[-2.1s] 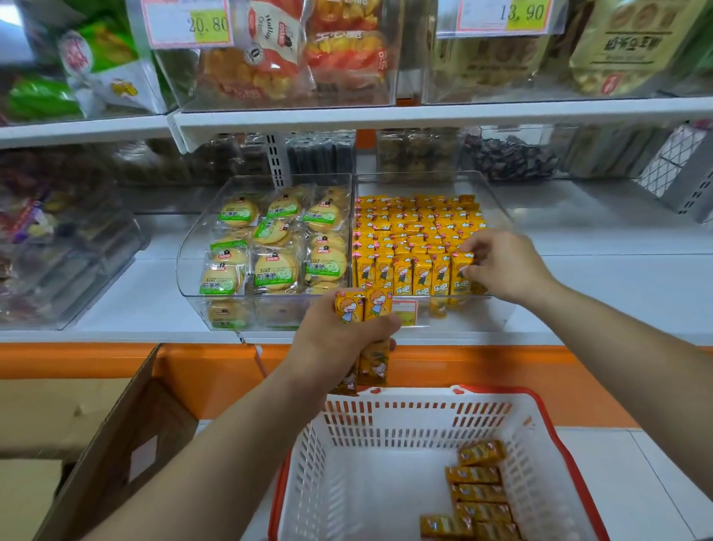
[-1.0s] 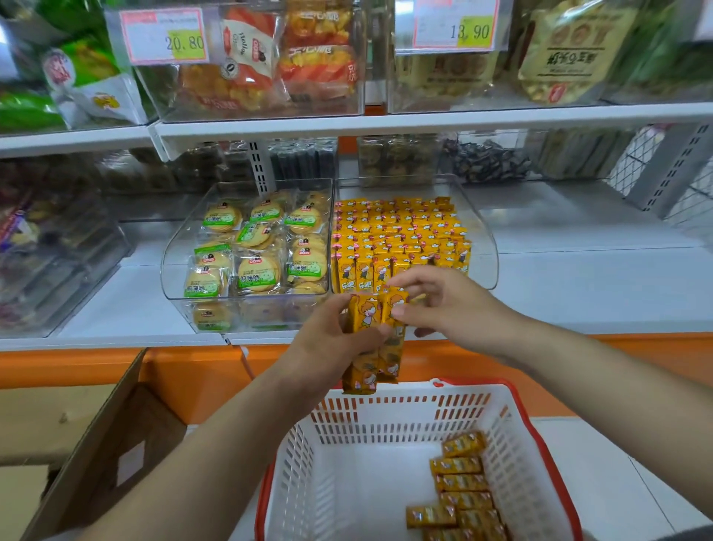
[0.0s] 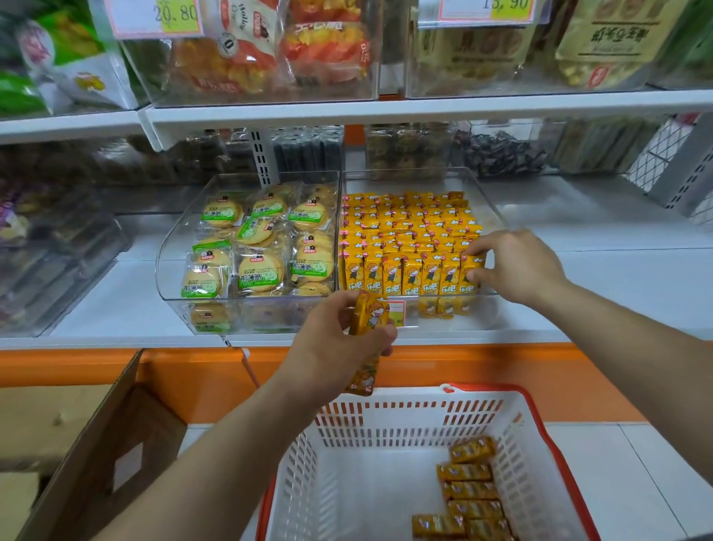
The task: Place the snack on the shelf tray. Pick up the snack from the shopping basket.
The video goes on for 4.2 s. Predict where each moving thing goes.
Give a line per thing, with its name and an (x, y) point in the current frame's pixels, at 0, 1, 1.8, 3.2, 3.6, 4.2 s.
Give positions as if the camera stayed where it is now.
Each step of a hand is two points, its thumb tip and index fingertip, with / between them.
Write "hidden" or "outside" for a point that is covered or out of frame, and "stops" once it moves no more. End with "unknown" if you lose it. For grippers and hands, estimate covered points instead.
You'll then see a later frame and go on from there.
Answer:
orange snack packet: (367, 340) (450, 328) (503, 255) (484, 271) stops
orange snack packet: (472, 450) (472, 450) (472, 450) (472, 450) (472, 450) (447, 463)
left hand: (393, 321)/(381, 302) (462, 339)/(450, 300) (480, 277)/(474, 251) (435, 415)/(430, 405) (432, 510)/(420, 491) (453, 536)/(444, 525)
right hand: (466, 271)/(464, 248) (464, 307)/(460, 283) (505, 245)/(497, 218) (483, 406)/(486, 399) (469, 466)/(458, 459) (452, 475)/(458, 448)

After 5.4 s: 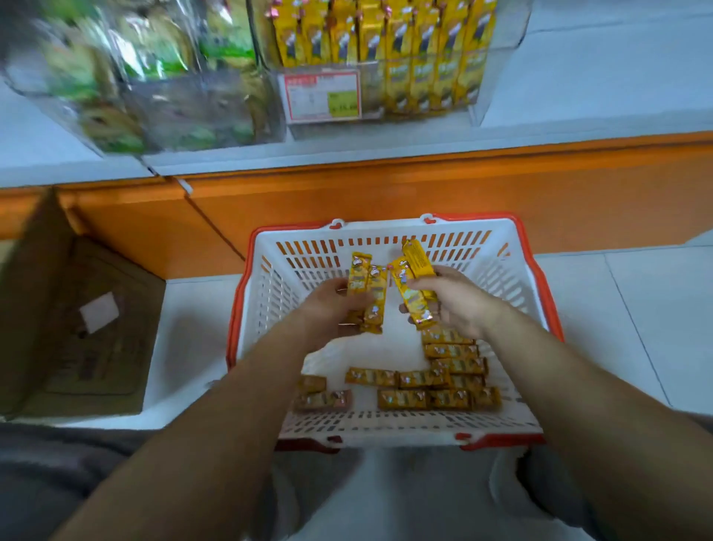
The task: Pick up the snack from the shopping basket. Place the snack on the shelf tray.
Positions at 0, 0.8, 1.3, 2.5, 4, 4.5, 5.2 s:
orange snack packet: (421, 265) (426, 66) (343, 59) (287, 54) (282, 51) stops
orange snack packet: (412, 293) (371, 124) (289, 109) (167, 61) (318, 40) (318, 56) (318, 56)
orange snack packet: (375, 299) (317, 115) (235, 104) (107, 55) (167, 80) (195, 86) outside
orange snack packet: (356, 284) (238, 72) (147, 48) outside (54, 12) (93, 19) (173, 34)
left hand: (375, 296)/(372, 290) (372, 124)/(350, 89) (285, 92)/(271, 82) (156, 41)/(118, 17) (196, 64)/(192, 57) (224, 73)/(215, 62) (254, 71)/(262, 57)
right hand: (403, 285)/(400, 278) (373, 131)/(373, 105) (275, 33)/(353, 51) (297, 57)/(290, 40) (313, 44)/outside (333, 33)/(329, 7) outside

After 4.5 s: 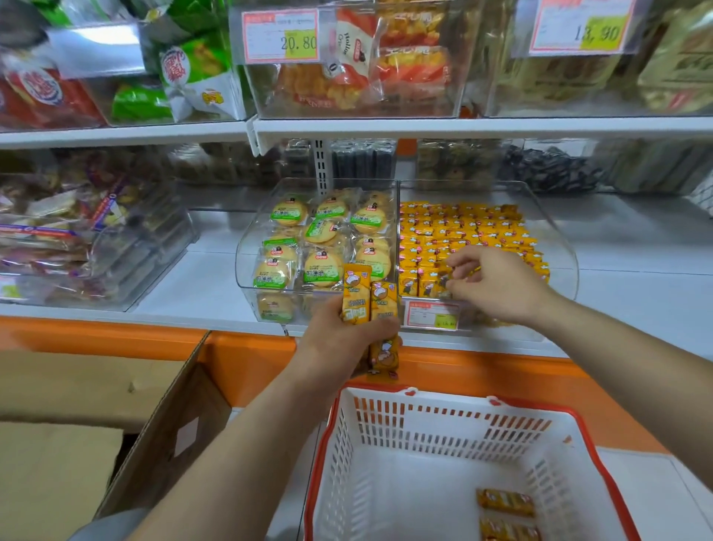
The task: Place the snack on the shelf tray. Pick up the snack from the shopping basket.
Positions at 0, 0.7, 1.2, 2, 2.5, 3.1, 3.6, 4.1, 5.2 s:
orange snack packet: (383, 327) (457, 299) (454, 316) (445, 287) hidden hidden (449, 287) (449, 287) hidden
orange snack packet: (355, 303) (387, 314) (379, 306) (376, 294) (430, 313) (461, 332) (479, 281) (470, 288) hidden
left hand: (398, 319)/(389, 307) (416, 320)/(415, 307) (409, 319)/(406, 308) (388, 310)/(383, 297) (432, 326)/(427, 307) (471, 326)/(468, 307) (424, 311)/(385, 286) (417, 302)/(391, 285) outside
right hand: (448, 284)/(445, 268) (477, 293)/(484, 279) (437, 316)/(445, 268) (442, 289)/(445, 274) (472, 298)/(458, 271) (462, 304)/(456, 273) (478, 268)/(481, 249) (471, 288)/(474, 261) (490, 509)/(493, 488)

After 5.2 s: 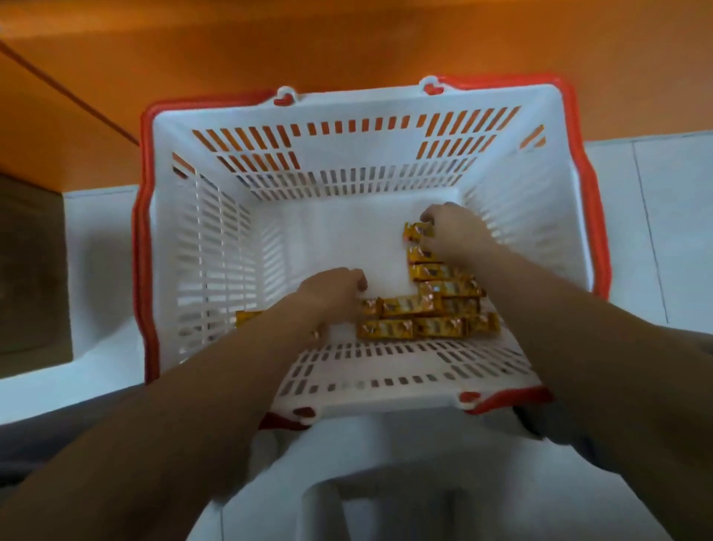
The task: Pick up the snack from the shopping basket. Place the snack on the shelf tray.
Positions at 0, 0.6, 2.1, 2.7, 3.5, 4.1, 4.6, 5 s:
orange snack packet: (423, 231) (416, 246) hidden hidden hidden outside outside hidden
left hand: (365, 317)/(361, 288) (389, 333)/(385, 313) unknown
right hand: (420, 238)/(425, 217) (408, 260)/(424, 240) unknown

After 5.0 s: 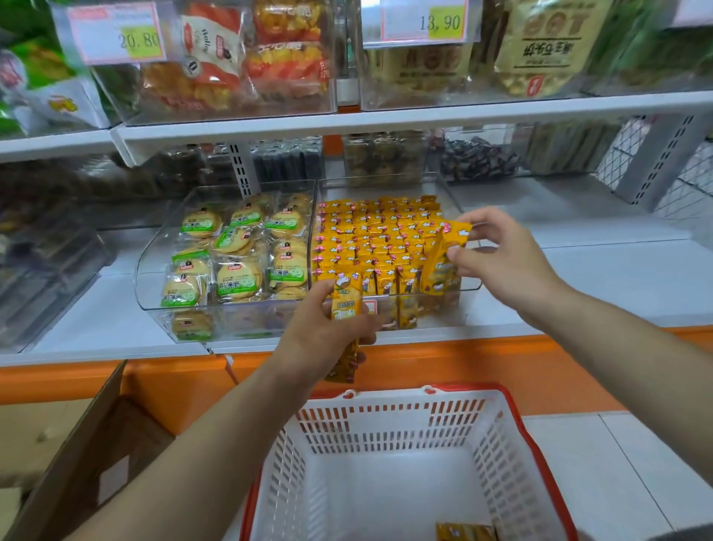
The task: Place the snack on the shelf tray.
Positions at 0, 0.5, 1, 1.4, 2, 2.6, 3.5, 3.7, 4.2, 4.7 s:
orange snack packet: (442, 258) (425, 296) hidden hidden hidden hidden hidden hidden hidden hidden
orange snack packet: (346, 318) (346, 315) (372, 321) (401, 312) (411, 354) (495, 246) (444, 286) (450, 293) hidden hidden
orange snack packet: (341, 359) (339, 358) (363, 366) (366, 349) (361, 327) (435, 276) (410, 298) (406, 285) (443, 255) (482, 247)
left hand: (381, 317)/(362, 297) (380, 318)/(366, 294) (408, 331)/(389, 292) (414, 335)/(395, 298) (409, 294)/(381, 274) (454, 264)/(438, 236) (428, 284)/(413, 262) (422, 262)/(405, 241) (445, 232)/(431, 227) (467, 265)/(464, 258)
right hand: (447, 251)/(452, 227) (408, 284)/(415, 269) (382, 287)/(380, 279) (398, 295)/(404, 286) (404, 348)/(388, 294) (496, 241)/(501, 206) (440, 268)/(435, 257) (442, 274)/(436, 259) (449, 279)/(445, 244) (489, 227)/(494, 209)

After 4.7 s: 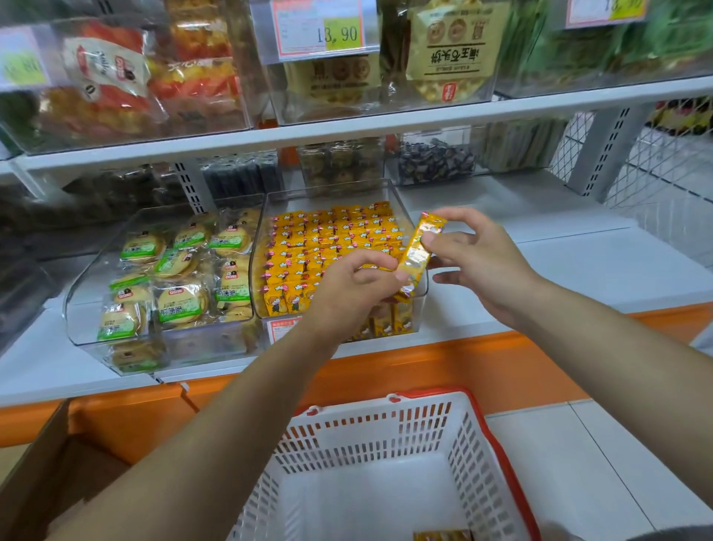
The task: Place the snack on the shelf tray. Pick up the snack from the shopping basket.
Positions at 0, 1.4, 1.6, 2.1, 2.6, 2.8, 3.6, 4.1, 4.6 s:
orange snack packet: (417, 254) (404, 288) (405, 305) hidden hidden hidden hidden hidden hidden
orange snack packet: hidden hidden outside outside (422, 540) (413, 512) (412, 476) (385, 402) (342, 350)
orange snack packet: hidden hidden outside outside outside (416, 534) (405, 505) (354, 448) (298, 376)
orange snack packet: hidden hidden outside outside outside outside outside (301, 465) (273, 371)
orange snack packet: hidden hidden outside outside outside outside (367, 518) (292, 415) (256, 340)
left hand: (403, 274)/(401, 267) (382, 299)/(376, 264) (376, 324)/(374, 305) outside/(382, 538) outside outside outside/(377, 527) (332, 414)/(332, 400) (321, 343)/(312, 324)
right hand: (421, 234)/(426, 215) (392, 293)/(399, 265) (404, 300)/(405, 279) (427, 533)/(429, 503) outside/(434, 536) (422, 529)/(427, 509) (402, 477)/(403, 453) (376, 390)/(370, 360) (328, 354)/(354, 309)

